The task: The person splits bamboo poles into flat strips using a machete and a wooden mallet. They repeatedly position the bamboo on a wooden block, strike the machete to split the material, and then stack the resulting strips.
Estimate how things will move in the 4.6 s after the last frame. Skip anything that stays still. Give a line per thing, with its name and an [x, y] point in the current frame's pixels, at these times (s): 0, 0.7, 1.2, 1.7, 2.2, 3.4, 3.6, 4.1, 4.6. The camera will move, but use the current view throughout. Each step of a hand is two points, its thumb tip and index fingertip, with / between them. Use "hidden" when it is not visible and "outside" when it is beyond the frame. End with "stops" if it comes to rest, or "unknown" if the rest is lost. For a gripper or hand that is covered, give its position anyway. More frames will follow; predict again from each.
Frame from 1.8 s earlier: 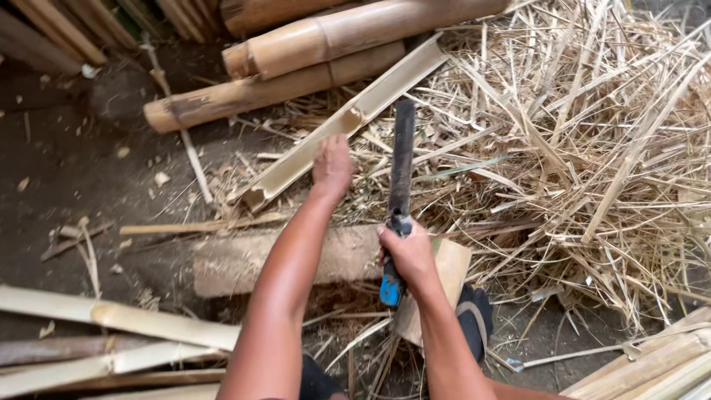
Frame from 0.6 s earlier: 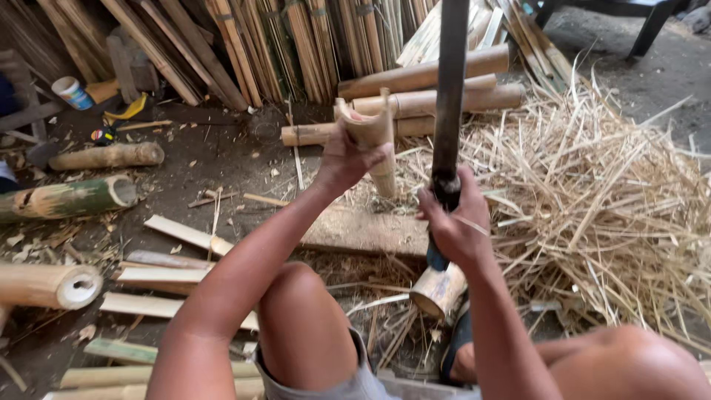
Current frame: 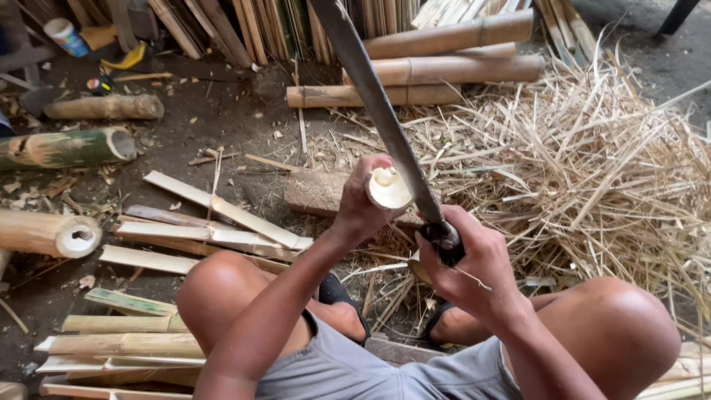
machete with blue-tipped handle: [389, 128] [377, 137] [379, 116] [404, 79] [396, 166] [410, 223] [405, 221] [428, 196] [400, 117]
half-split bamboo section: [387, 191] [387, 188] [392, 172] [402, 125] [392, 158] [389, 99] [375, 103] [344, 102] [354, 160]
narrow bamboo strip: hidden hidden hidden hidden [421, 120] [479, 240] stops
left hand: [413, 200]/[389, 162] [417, 191]/[386, 163] [421, 178]/[389, 154] [341, 50]/[334, 22] [363, 99]/[369, 102] [419, 89]/[379, 40] [408, 72]/[374, 26] [363, 72]/[327, 53] [385, 157]/[372, 137]
right hand: [420, 244]/[426, 214] [417, 240]/[417, 206] [411, 211]/[429, 193] [437, 159]/[441, 150] [415, 189]/[420, 177] [405, 236]/[418, 239] [394, 245]/[400, 250] [413, 222]/[418, 222] [402, 202]/[413, 181]

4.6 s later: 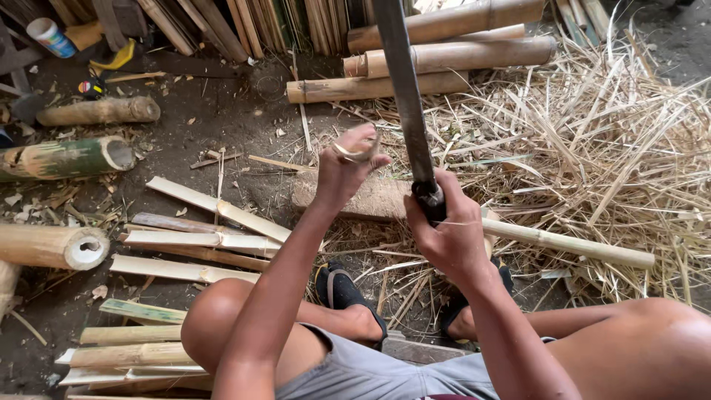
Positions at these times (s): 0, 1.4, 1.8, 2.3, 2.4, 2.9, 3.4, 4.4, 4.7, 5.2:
machete with blue-tipped handle: [409, 111] [385, 85] [373, 126] [388, 142] [386, 126] [374, 85] [370, 175] [391, 217] [405, 224] [384, 191]
half-split bamboo section: [355, 156] [385, 158] [380, 144] [373, 115] [383, 106] [381, 78] [354, 88] [385, 111] [377, 115] [383, 123]
left hand: [389, 153]/[374, 131] [401, 151]/[393, 131] [331, 71]/[322, 45] [352, 85]/[348, 49] [334, 89]/[333, 44] [308, 102]/[285, 46] [392, 116]/[365, 87] [415, 130]/[408, 121] [410, 130]/[404, 133] [399, 81]/[397, 96]
right hand: [410, 200]/[421, 178] [420, 191]/[440, 182] [402, 178]/[404, 176] [393, 169]/[397, 162] [399, 160]/[403, 154] [386, 140]/[393, 129] [382, 202]/[384, 191] [388, 226]/[396, 215] [397, 243]/[406, 232] [407, 216]/[426, 180]

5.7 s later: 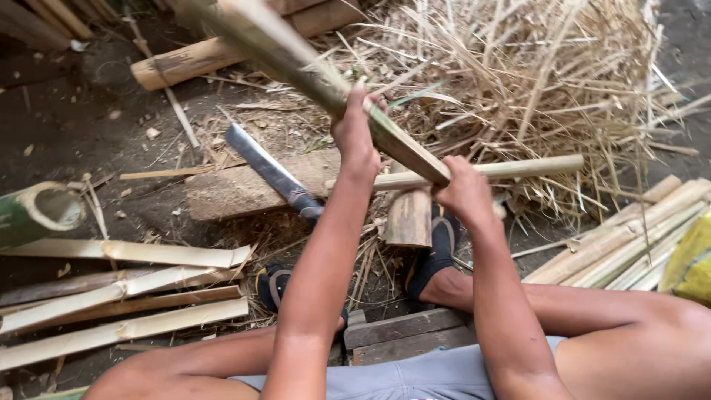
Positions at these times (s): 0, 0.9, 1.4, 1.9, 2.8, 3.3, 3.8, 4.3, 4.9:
half-split bamboo section: [333, 94] [410, 141] [420, 158] [198, 125] outside outside outside hidden hidden
narrow bamboo strip: [472, 172] [472, 172] [406, 164] [126, 125] outside outside hidden hidden hidden
short bamboo log mallet: [410, 211] [410, 211] [410, 211] [410, 211] [410, 211] [410, 211] [410, 211] [388, 156] [415, 173]
left hand: [361, 85]/[366, 90] [427, 162]/[430, 167] [438, 167]/[436, 168] [327, 131]/[332, 134] outside/[97, 399] outside [245, 211]/[231, 189] [399, 154]/[394, 140] [274, 148]/[271, 140]
right hand: [431, 189]/[443, 173] [487, 171]/[478, 159] [471, 176]/[469, 156] [335, 168]/[318, 120] outside/[91, 398] outside/[154, 387] [262, 186]/[257, 176] [379, 180]/[413, 150] [316, 153]/[317, 138]

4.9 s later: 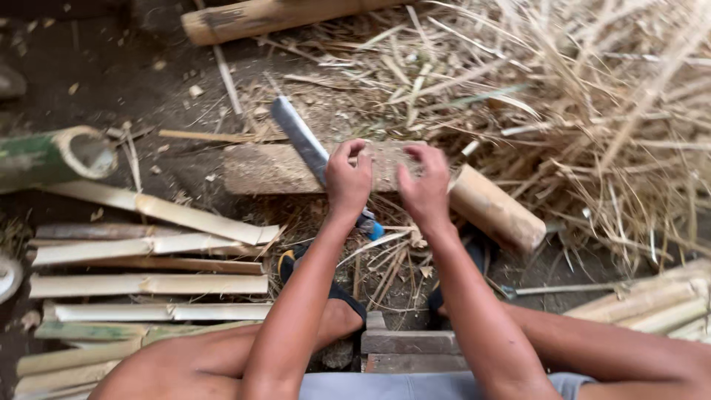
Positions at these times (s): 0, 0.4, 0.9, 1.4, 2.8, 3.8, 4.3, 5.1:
machete with blue-tipped handle: [320, 162] [320, 162] [320, 162] [320, 162] [373, 175] [351, 134] [373, 136] [360, 156]
tan bamboo pole: [289, 13] [289, 13] [369, 41] [401, 106] [169, 110] [187, 160] [175, 170] [204, 146]
left hand: [363, 151]/[362, 142] [258, 85]/[256, 83] [243, 49]/[237, 53] [310, 104]/[309, 122] [242, 161]/[177, 130] [277, 205]/[225, 179] [264, 210]/[199, 179] [292, 210]/[238, 171]
right hand: [402, 167]/[408, 152] [300, 125]/[303, 118] [305, 97]/[307, 93] [389, 144]/[367, 144] [374, 236]/[383, 217] [357, 212]/[365, 206] [372, 212]/[380, 205] [367, 217]/[372, 199]

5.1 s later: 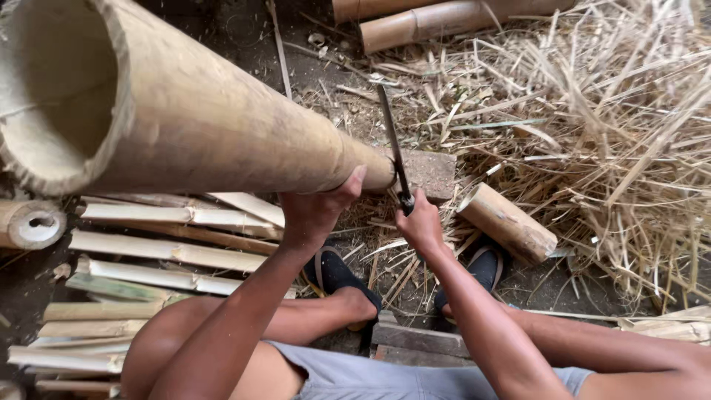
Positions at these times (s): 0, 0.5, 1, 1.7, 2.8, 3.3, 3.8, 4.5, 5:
machete with blue-tipped handle: [398, 161] [402, 166] [409, 175] [405, 192] [404, 207] [407, 208] [393, 217] [361, 215] [408, 210]
tan bamboo pole: [267, 139] [287, 125] [272, 117] [231, 112] [194, 150] [186, 151] [194, 167] [187, 157] [225, 121]
left hand: [359, 178]/[320, 143] [358, 173]/[323, 137] [353, 163]/[330, 142] [322, 158]/[297, 115] [267, 165]/[225, 137] [253, 154]/[200, 138] [253, 152]/[191, 151] [247, 143]/[191, 159] [285, 161]/[252, 112]
right hand: [401, 212]/[407, 197] [401, 206]/[410, 195] [406, 210]/[418, 197] [416, 233]/[419, 220] [407, 246]/[407, 209] [413, 243]/[412, 207] [398, 249]/[396, 208] [387, 258]/[382, 218] [414, 249]/[416, 208]

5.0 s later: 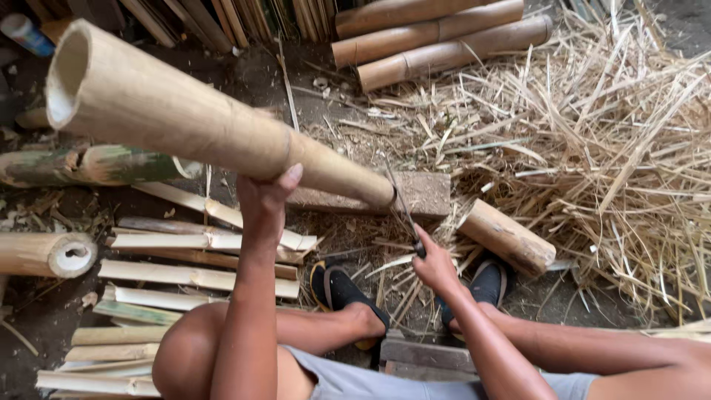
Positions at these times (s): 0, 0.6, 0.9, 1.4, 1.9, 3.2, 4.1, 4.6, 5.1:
machete with blue-tipped handle: [409, 222] [393, 231] [393, 223] [411, 224] [395, 220] [409, 224] [422, 228] [424, 237] [404, 221]
tan bamboo pole: [244, 140] [204, 174] [201, 175] [211, 184] [206, 185] [205, 185] [229, 156] [237, 168] [220, 169]
left hand: [296, 174]/[267, 132] [265, 176]/[222, 166] [260, 171]/[215, 165] [256, 171]/[208, 174] [259, 166]/[197, 184] [252, 165]/[207, 183] [287, 168]/[253, 147] [291, 165]/[266, 150] [274, 161]/[239, 153]
right hand: [416, 259]/[416, 220] [399, 269]/[397, 234] [400, 263]/[401, 226] [416, 257]/[413, 218] [404, 256]/[398, 213] [411, 250]/[411, 216] [419, 248]/[417, 214] [419, 252]/[417, 215] [403, 248]/[406, 210]

